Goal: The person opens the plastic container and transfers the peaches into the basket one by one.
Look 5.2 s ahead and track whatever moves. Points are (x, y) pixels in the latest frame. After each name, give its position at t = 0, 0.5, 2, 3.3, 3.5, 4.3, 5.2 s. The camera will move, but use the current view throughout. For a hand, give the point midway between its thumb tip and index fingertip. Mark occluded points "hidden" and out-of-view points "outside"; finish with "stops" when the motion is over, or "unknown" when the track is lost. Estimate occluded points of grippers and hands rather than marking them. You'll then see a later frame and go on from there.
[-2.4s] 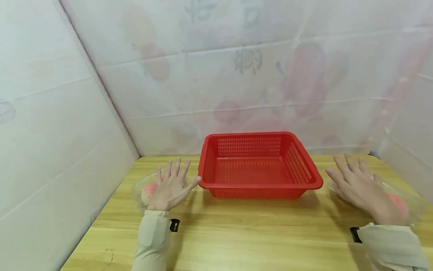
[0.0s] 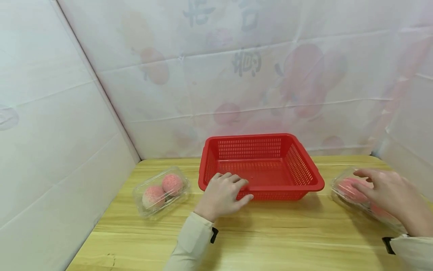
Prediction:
pink peach: (382, 209) (382, 209) (382, 209) (378, 200) (377, 201) (378, 204) (377, 206)
left hand: (257, 191) (267, 193) (307, 216) (326, 222) (327, 224) (338, 227) (357, 219)
right hand: (363, 181) (366, 185) (376, 193) (377, 201) (377, 202) (379, 205) (376, 209)

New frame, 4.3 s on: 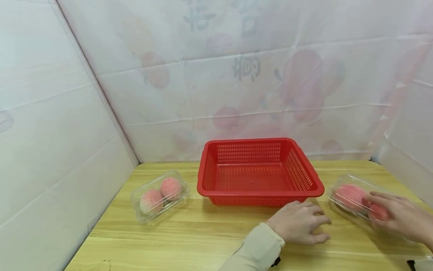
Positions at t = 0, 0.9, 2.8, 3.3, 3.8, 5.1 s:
clear plastic clamshell container: (365, 205) (364, 206) (364, 206) (363, 206) (362, 203) (357, 200)
pink peach: (379, 212) (378, 214) (379, 212) (377, 210) (374, 208) (368, 203)
left hand: (339, 233) (357, 226) (356, 223) (355, 223) (355, 223) (350, 219)
right hand: (379, 212) (377, 215) (394, 220) (387, 218) unknown

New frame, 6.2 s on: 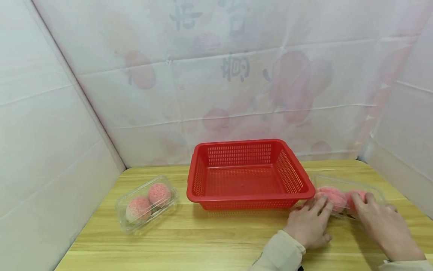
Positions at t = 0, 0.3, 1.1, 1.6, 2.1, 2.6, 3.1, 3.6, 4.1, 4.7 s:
left hand: (344, 221) (343, 221) (340, 220) (340, 218) (346, 215) (350, 213) (348, 203) (347, 200) (344, 195) (345, 199)
right hand: (367, 205) (367, 204) (371, 209) (374, 214) (377, 216) (377, 216) (378, 210) stops

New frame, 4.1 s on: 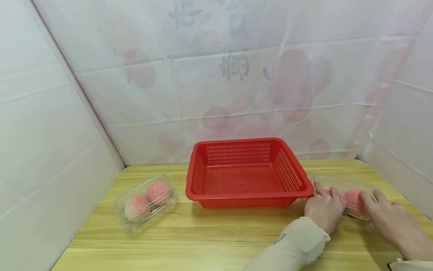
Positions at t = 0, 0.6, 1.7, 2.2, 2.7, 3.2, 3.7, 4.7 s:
left hand: (343, 194) (344, 197) (344, 196) (347, 200) (350, 211) (352, 218) (322, 209) (280, 193)
right hand: (377, 211) (377, 209) (377, 209) (379, 204) (384, 190) (384, 185) (386, 183) (378, 181)

